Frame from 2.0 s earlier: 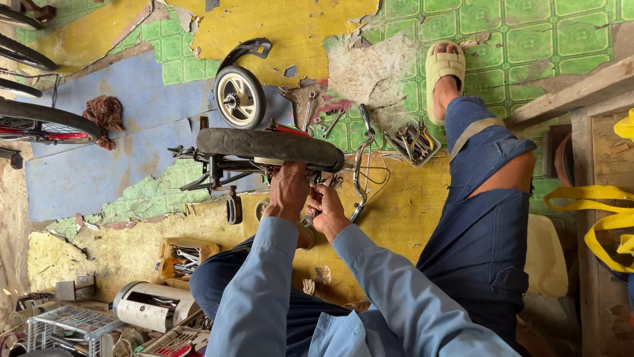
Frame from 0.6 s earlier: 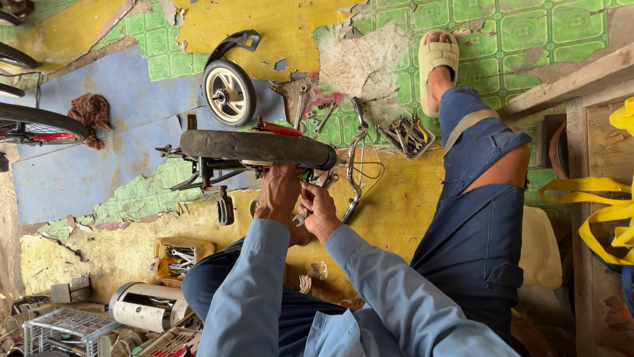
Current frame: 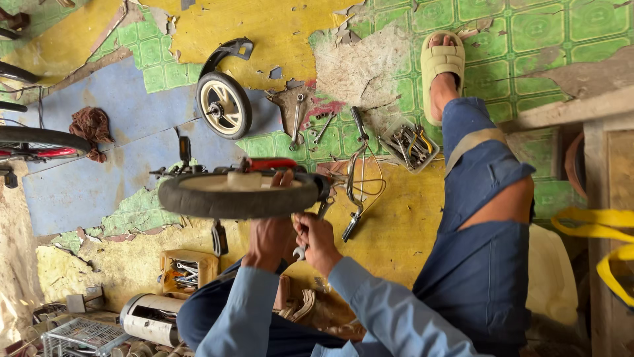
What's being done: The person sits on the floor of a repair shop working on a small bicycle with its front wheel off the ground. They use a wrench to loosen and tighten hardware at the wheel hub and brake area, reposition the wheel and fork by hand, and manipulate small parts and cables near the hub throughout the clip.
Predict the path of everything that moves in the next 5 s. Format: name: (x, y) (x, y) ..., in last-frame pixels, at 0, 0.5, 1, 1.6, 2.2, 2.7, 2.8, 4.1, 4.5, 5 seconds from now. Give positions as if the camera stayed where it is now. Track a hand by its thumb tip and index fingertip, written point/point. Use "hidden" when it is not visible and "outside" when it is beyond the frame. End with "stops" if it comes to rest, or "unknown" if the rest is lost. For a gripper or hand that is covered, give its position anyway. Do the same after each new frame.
small black and red bicycle with cream wheel: (243, 190) (246, 200) (249, 203) (251, 199) (255, 203) (258, 211) (259, 208) (256, 176) stops
silver combination wrench: (306, 238) (312, 253) (380, 146) (345, 116) stops
small metal socket wrench: (324, 128) (324, 128) (324, 128) (324, 128) (324, 128) (329, 127) (323, 115) (343, 202) (339, 205) (318, 230)
left hand: (291, 208)/(297, 184) (298, 221)/(300, 194) (299, 224)/(302, 195) (300, 221)/(304, 193) (304, 222)/(309, 192) (310, 223)/(313, 193) (310, 222)/(313, 191) (290, 188)/(300, 162) stops
right hand: (298, 215)/(296, 218) (307, 227)/(312, 238) (366, 148)/(365, 160) (339, 124)/(341, 124) (321, 140)/(321, 137) (328, 125)/(329, 122) (328, 119)/(330, 116) (349, 210)/(349, 199) (338, 204)/(342, 201) (308, 217)/(307, 223)

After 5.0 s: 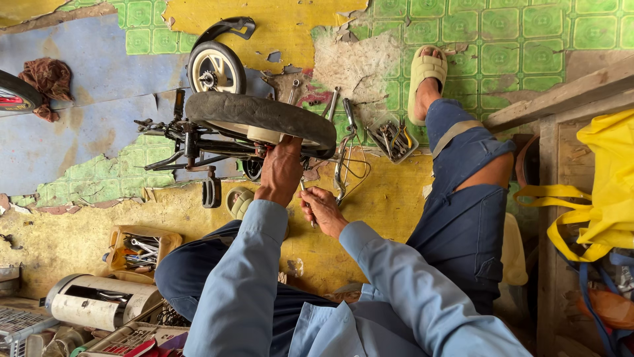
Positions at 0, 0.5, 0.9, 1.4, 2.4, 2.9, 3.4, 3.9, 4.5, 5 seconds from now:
left hand: (289, 159)/(301, 130) (290, 158)/(300, 134) (291, 163)/(299, 140) stops
right hand: (298, 189)/(295, 195) (294, 183)/(290, 184) (291, 178)/(290, 171) (293, 186)/(286, 173) (289, 177)/(281, 172) (291, 181)/(283, 171) (296, 180)/(290, 170) (299, 175)/(297, 175) (292, 179)/(284, 170) (288, 177)/(276, 173)

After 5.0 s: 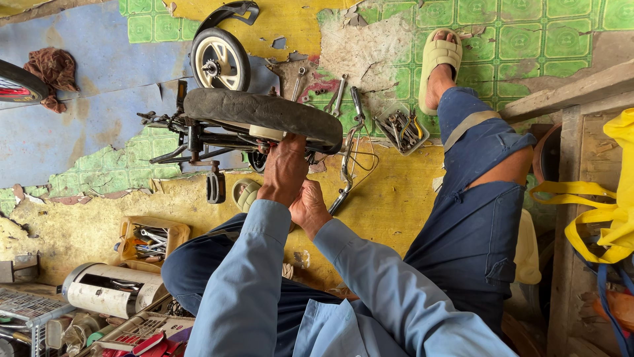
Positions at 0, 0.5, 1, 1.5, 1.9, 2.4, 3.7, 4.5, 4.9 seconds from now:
right hand: (294, 170)/(282, 165) (294, 169)/(280, 162) (307, 172)/(294, 167) (308, 170)/(291, 167) (308, 170)/(294, 167) (307, 166)/(299, 167) (308, 173)/(308, 176) (303, 160)/(289, 154) (307, 165)/(286, 162)

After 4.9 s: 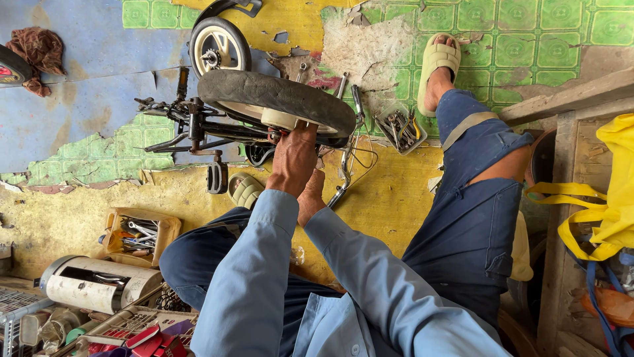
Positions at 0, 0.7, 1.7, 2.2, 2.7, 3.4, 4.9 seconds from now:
small metal socket wrench: hidden hidden hidden hidden (306, 188) (309, 177) (310, 172)
right hand: (308, 159)/(286, 157) (308, 155)/(292, 145) (310, 160)/(298, 148) (300, 159)/(301, 154) (296, 167)/(297, 164) (298, 166)/(303, 166) (304, 168)/(304, 162)

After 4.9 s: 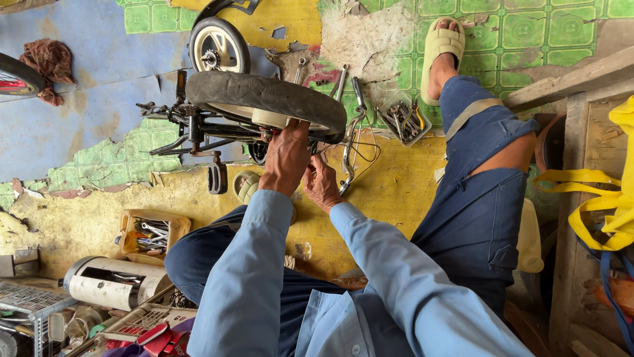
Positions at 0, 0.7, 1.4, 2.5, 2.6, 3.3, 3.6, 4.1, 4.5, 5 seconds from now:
small metal socket wrench: (311, 169) (319, 173) (351, 144) (367, 131) (357, 130) (357, 132) (384, 141) (357, 135) (380, 135) (365, 125)
left hand: (296, 143)/(308, 113) (291, 143)/(302, 109) (286, 160)/(282, 155) (282, 136)/(264, 129) (282, 137)/(266, 132) (284, 135)/(267, 134) (280, 132)/(268, 131) (282, 132)/(267, 133) (281, 132)/(268, 132) (304, 138)/(264, 127)
right hand: (305, 164)/(305, 158) (315, 171)/(313, 171) (337, 134)/(340, 122) (346, 131)/(364, 95) (331, 129)/(344, 90) (338, 123)/(346, 98) (367, 136)/(373, 118) (341, 126)/(348, 101) (368, 132)/(370, 120) (347, 119)/(351, 94)

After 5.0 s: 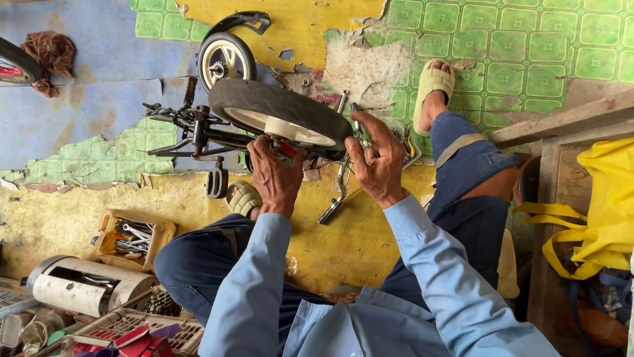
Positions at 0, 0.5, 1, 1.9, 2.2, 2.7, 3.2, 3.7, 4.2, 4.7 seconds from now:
small black and red bicycle with cream wheel: (269, 134) (270, 133) (270, 135) (281, 138) (281, 138) (280, 135) (286, 136) (289, 136) (268, 133) (261, 134)
small metal socket wrench: (367, 145) (360, 149) (358, 178) (313, 187) (308, 176) (311, 172) (299, 167) (294, 163) (295, 162) (207, 90)
left hand: (305, 152)/(268, 138) (307, 156)/(269, 138) (300, 158)/(265, 135) (315, 185)/(315, 183) (308, 178)/(313, 180) (312, 172)/(311, 170) (307, 165)/(309, 162) (305, 161)/(303, 155) (307, 160)/(304, 160) (210, 82)/(227, 84)
right hand: (351, 137)/(357, 115) (342, 143)/(350, 120) (350, 180)/(359, 173) (320, 193)/(315, 191) (328, 189)/(331, 179) (357, 159)/(357, 139) (356, 151)/(368, 129) (353, 159)/(362, 146) (307, 114)/(322, 98) (332, 115)/(343, 117)

